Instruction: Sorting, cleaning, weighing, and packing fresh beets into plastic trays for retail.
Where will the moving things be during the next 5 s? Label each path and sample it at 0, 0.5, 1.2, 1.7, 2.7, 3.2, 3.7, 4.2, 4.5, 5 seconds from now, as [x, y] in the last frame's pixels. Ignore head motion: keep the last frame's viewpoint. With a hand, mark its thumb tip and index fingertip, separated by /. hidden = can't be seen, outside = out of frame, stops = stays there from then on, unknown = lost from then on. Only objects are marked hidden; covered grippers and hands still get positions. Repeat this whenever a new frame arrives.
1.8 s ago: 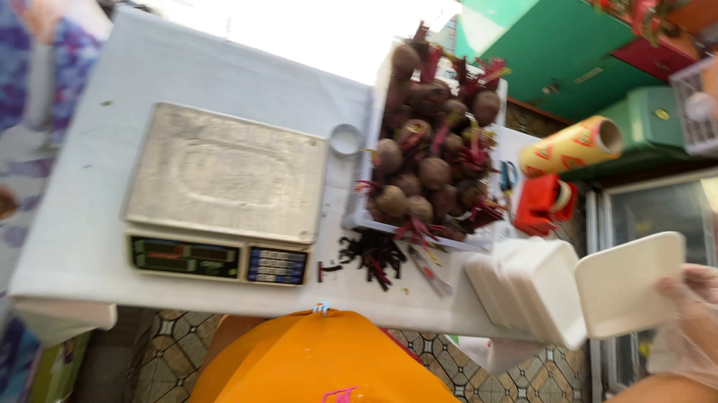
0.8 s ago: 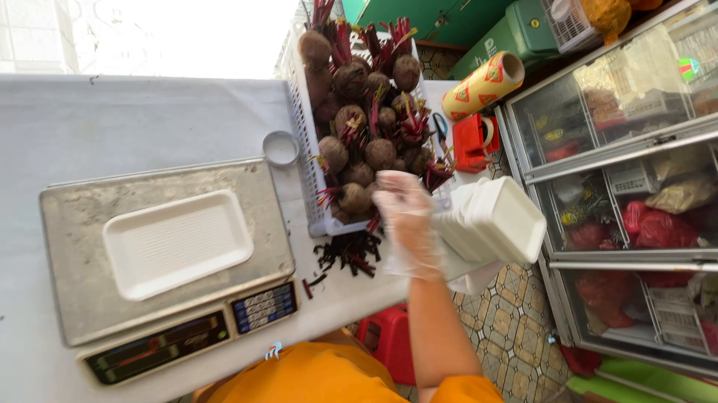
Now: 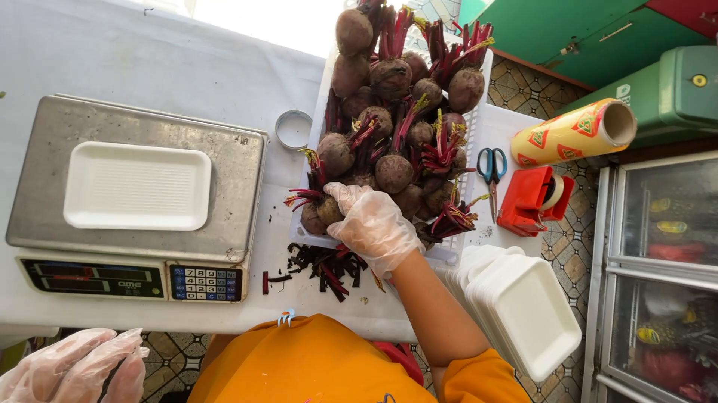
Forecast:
beet with red stems and a long yellow shoot: [371, 224] [373, 225] [387, 253] [301, 267] [285, 266] [264, 287] [257, 297] stops
small utility knife: [393, 289] [393, 289] [393, 289] [392, 284] [336, 288] [329, 283] [313, 291] [305, 299] [305, 299] [312, 306]
left hand: [132, 351]/[133, 333] [116, 353]/[115, 330] [280, 299]/[290, 248] [298, 264]/[319, 239] [277, 299]/[292, 234] [218, 272]/[284, 254] [224, 289]/[280, 258] [217, 268]/[281, 283] [231, 271]/[273, 269] [230, 272]/[280, 265]
right hand: [331, 228]/[329, 186] [406, 235]/[355, 215] [395, 280]/[404, 249] [396, 301]/[400, 289] [327, 302]/[314, 265] [309, 298]/[306, 253] [299, 306]/[306, 256] [296, 312]/[296, 274] [298, 309]/[294, 273] [311, 319]/[315, 278]

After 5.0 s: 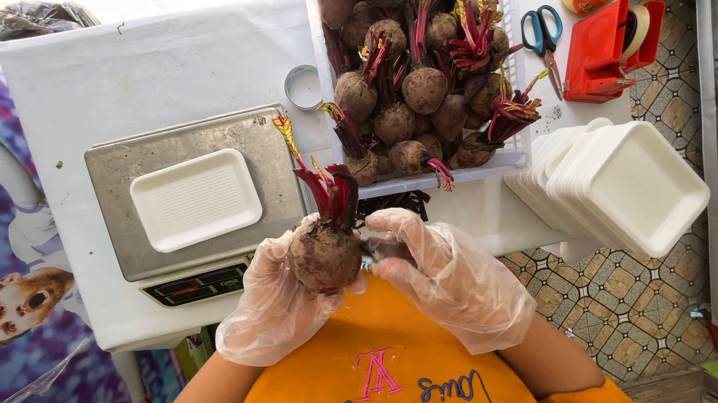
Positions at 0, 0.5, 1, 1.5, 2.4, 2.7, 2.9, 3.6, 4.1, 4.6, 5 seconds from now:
beet with red stems and a long yellow shoot: [325, 257] [318, 265] [291, 268] [333, 237] [327, 242] [336, 240] [339, 242] [340, 252] [341, 253] [340, 244] [346, 239]
small utility knife: [384, 249] [391, 259] [396, 268] [377, 264] [364, 252] [361, 243] [372, 237] [391, 229] [376, 228] [367, 217] [375, 207]
left hand: [294, 243]/[337, 222] [280, 239]/[350, 241] [272, 234]/[322, 242] [322, 248]/[325, 196] [356, 266]/[349, 199] [358, 269]/[336, 204] [362, 274]/[335, 204] [367, 291]/[341, 214] [366, 289]/[336, 214] [366, 270]/[323, 207] [374, 270]/[329, 202]
right hand: [384, 263]/[374, 223] [392, 271]/[361, 232] [399, 279]/[370, 238] [385, 269]/[360, 220] [374, 261]/[355, 223] [371, 258]/[361, 207] [377, 250]/[368, 192] [399, 224]/[372, 194] [375, 234]/[362, 195] [362, 219]/[354, 185] [372, 212]/[366, 179]

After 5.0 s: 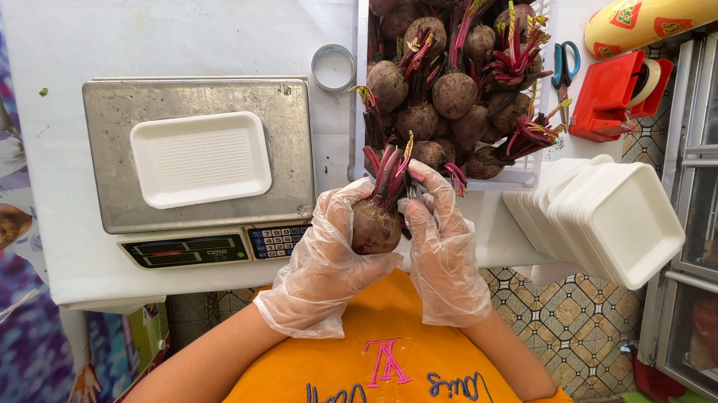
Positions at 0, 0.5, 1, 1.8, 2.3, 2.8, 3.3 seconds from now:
beet with red stems and a long yellow shoot: [375, 226] [353, 226] [235, 194] [191, 171] [173, 164] [161, 145] [159, 150]
small utility knife: [420, 198] [486, 209] [427, 223] [464, 206] [457, 209] [459, 207] [461, 203]
left hand: [396, 261]/[366, 185] [378, 268]/[355, 193] [277, 230]/[235, 167] [206, 198]/[170, 137] [181, 180]/[139, 130] [178, 172]/[140, 112] [174, 184]/[133, 112]
right hand: [412, 203]/[409, 169] [478, 211]/[475, 171] [406, 226]/[430, 193] [458, 220]/[467, 200] [452, 224]/[457, 202] [454, 221]/[463, 203] [457, 216]/[465, 196]

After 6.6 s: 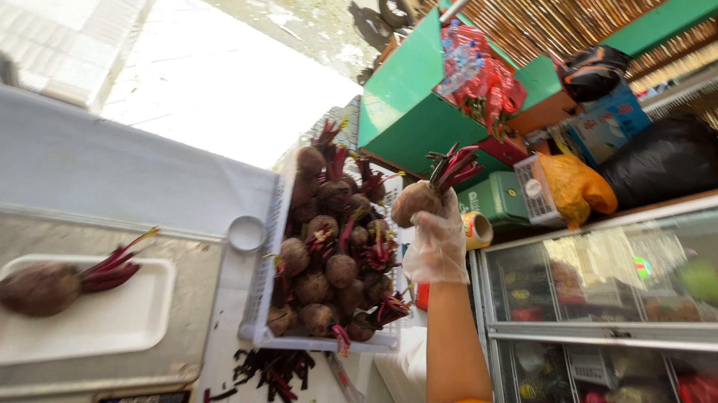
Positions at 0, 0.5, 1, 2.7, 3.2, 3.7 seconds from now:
large beet with thick red stems: [416, 204] [166, 317] [138, 308] [203, 331] [344, 287] [344, 287]
right hand: [399, 219]/[423, 180] [102, 339]/[136, 318] [91, 317]/[100, 316] [227, 342]/[199, 330] [302, 269]/[288, 253] [324, 242]/[310, 225]

